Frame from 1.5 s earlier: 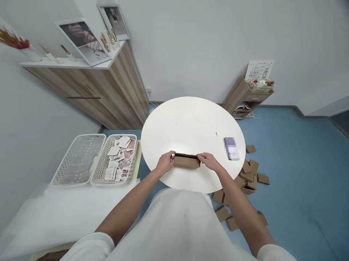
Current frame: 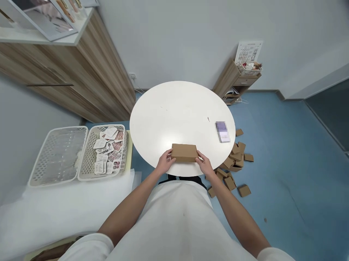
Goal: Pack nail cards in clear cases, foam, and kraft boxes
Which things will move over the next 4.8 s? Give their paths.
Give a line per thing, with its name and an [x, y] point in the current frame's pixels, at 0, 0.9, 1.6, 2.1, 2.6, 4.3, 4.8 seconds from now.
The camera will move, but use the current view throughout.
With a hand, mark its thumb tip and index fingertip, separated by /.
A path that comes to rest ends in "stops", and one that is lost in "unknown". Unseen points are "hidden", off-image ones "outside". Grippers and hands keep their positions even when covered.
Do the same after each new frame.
kraft cardboard box: [184, 153] [195, 154] [248, 159] [274, 159] hidden hidden hidden
left hand: [175, 159]/[173, 149] [186, 158]/[183, 150] [241, 161]/[238, 152] [266, 165]/[260, 157] [222, 156]/[215, 153] unknown
right hand: [197, 158]/[197, 150] [206, 159]/[205, 151] [259, 165]/[257, 161] [282, 168]/[282, 166] [238, 155]/[232, 151] [102, 163]/[98, 161] [105, 168]/[103, 167]

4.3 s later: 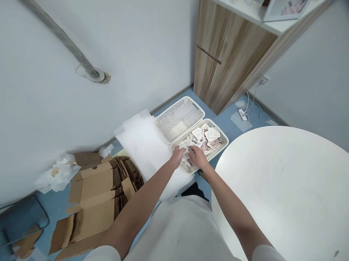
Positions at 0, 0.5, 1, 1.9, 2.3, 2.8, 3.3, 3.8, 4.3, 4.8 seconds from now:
white card with press-on nails: hidden hidden [188, 148] [212, 223] outside outside outside outside outside outside
right hand: [189, 153]/[188, 147] [185, 154]/[183, 149] [191, 155]/[190, 148] [224, 243]/[223, 229] outside outside outside outside outside outside

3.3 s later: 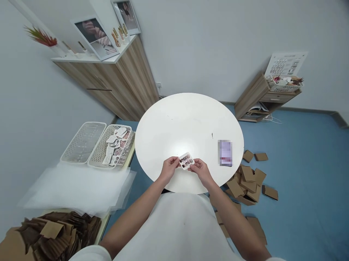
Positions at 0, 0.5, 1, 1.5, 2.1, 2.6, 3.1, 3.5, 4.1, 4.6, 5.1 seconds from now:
white card with press-on nails: [186, 161] [186, 160] [188, 159] [187, 167] [184, 165] [172, 158] [149, 154] [146, 152] [146, 151] [144, 144] [144, 144]
left hand: [180, 159]/[181, 160] [181, 156]/[182, 156] [183, 163]/[183, 164] [182, 164]/[183, 164] [180, 165]/[179, 166] [166, 158]/[167, 159] [144, 159]/[146, 151] [143, 156]/[143, 150] [142, 162]/[143, 154] [141, 156]/[142, 149] [141, 155]/[142, 148]
right hand: [191, 164]/[192, 162] [192, 165]/[193, 164] [192, 163]/[192, 163] [193, 162]/[190, 161] [192, 161]/[192, 155] [176, 166]/[175, 155] [152, 159]/[153, 151] [149, 156]/[149, 150] [147, 163]/[148, 158] [144, 157]/[145, 151] [144, 156]/[145, 150]

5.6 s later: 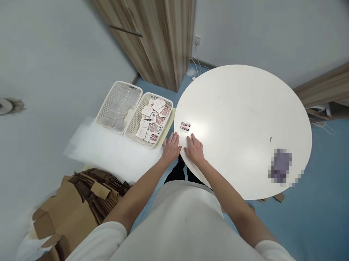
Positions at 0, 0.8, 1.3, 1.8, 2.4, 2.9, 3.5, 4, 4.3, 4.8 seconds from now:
clear plastic hinged case: hidden hidden hidden hidden hidden [113, 140] [171, 168] [217, 166] [230, 166] [240, 161]
left hand: [181, 145]/[180, 135] [146, 170]/[144, 161] [126, 154]/[125, 147] [120, 129]/[116, 125] [122, 131]/[119, 126] [112, 143]/[107, 137] [165, 171]/[166, 164] [211, 165]/[207, 158] [227, 162]/[222, 155] [236, 156]/[230, 150]
right hand: [186, 147]/[188, 137] [168, 162]/[165, 154] [141, 146]/[139, 141] [122, 126]/[122, 123] [122, 127]/[126, 125] [114, 141]/[116, 139] [176, 178]/[175, 168] [227, 177]/[223, 168] [243, 171]/[238, 163] [252, 166]/[245, 159]

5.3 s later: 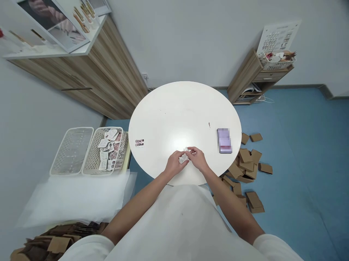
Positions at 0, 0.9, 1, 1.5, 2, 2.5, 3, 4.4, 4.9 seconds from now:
clear plastic hinged case: [184, 155] [185, 151] [186, 152] [185, 154] [186, 155] [187, 156] [187, 159] [185, 151] [184, 147]
left hand: [189, 161]/[188, 154] [180, 157]/[176, 145] [183, 165]/[176, 144] [183, 166]/[181, 148] [184, 166]/[181, 146] [186, 166]/[183, 149] [182, 165]/[180, 154] [181, 163]/[180, 156] [180, 160]/[180, 152]
right hand: [187, 152]/[187, 149] [192, 154]/[193, 148] [193, 154]/[193, 149] [193, 157]/[193, 153] [190, 166]/[190, 152] [192, 162]/[192, 151] [192, 158]/[190, 152] [189, 162]/[190, 156] [188, 160]/[189, 151]

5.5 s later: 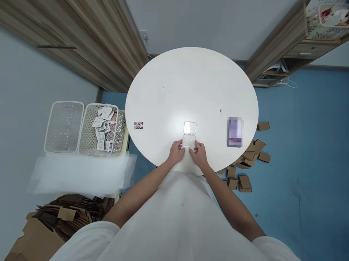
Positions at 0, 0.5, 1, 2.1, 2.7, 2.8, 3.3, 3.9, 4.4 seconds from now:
white card with press-on nails: [139, 125] [139, 125] [139, 126] [189, 142] [189, 141] [189, 140] [187, 142] [179, 153] [175, 162]
clear plastic hinged case: [189, 135] [189, 134] [189, 134] [189, 134] [189, 134] [189, 134] [188, 136] [181, 145] [177, 153]
left hand: [184, 149]/[184, 140] [139, 136]/[138, 129] [137, 132]/[136, 121] [185, 148]/[186, 136] [183, 147]/[186, 135] [183, 147]/[186, 135] [185, 148]/[183, 139] [175, 154]/[173, 147] [168, 161]/[169, 156]
right hand: [191, 150]/[195, 140] [155, 138]/[154, 129] [144, 131]/[145, 121] [192, 149]/[193, 136] [191, 148]/[192, 136] [191, 148]/[192, 136] [192, 149]/[193, 137] [186, 158]/[187, 146] [186, 159]/[187, 151]

